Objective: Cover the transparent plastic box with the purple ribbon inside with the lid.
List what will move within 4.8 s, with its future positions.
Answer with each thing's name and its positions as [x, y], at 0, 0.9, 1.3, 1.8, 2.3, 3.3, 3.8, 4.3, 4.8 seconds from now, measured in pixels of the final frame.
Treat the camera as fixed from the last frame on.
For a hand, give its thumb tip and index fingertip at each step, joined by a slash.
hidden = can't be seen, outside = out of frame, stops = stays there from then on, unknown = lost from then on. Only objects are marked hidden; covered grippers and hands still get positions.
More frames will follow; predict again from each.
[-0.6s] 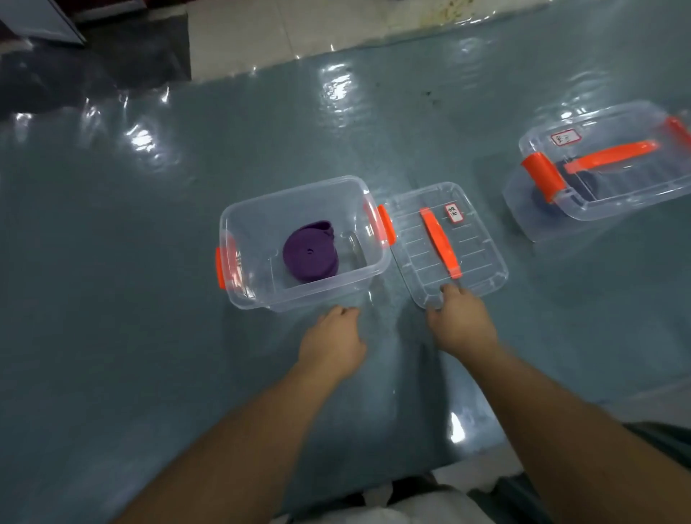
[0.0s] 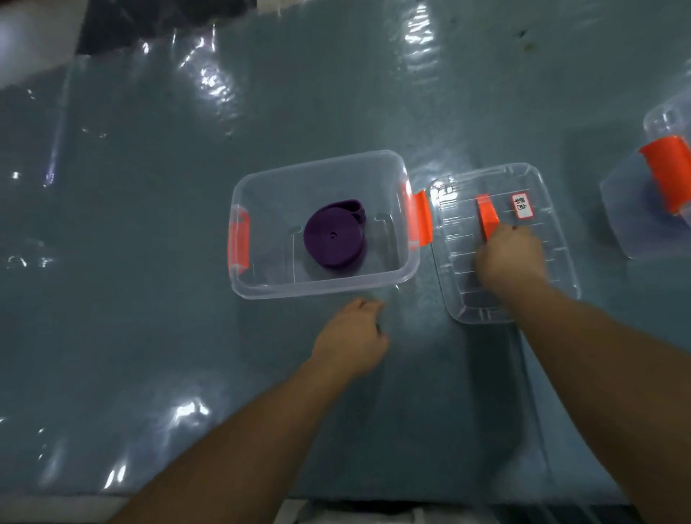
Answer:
clear plastic lid with orange handle: [501, 242] [526, 313] [407, 263] [329, 251] [299, 230] [305, 231] stops
left hand: [379, 330]/[378, 300] [369, 351]/[380, 326] [273, 290]/[282, 275] [228, 270]/[223, 245] [231, 263]/[228, 252] [234, 243]/[226, 237] [239, 245]/[239, 234] [235, 242]/[246, 241] [232, 244]/[243, 244]
right hand: [500, 246]/[508, 238] [510, 290]/[527, 312] [411, 246]/[430, 236] [342, 249]/[340, 226] [329, 222]/[320, 206] [400, 216]/[413, 207] [401, 211]/[420, 207] [395, 213]/[404, 210] [410, 221]/[404, 220]

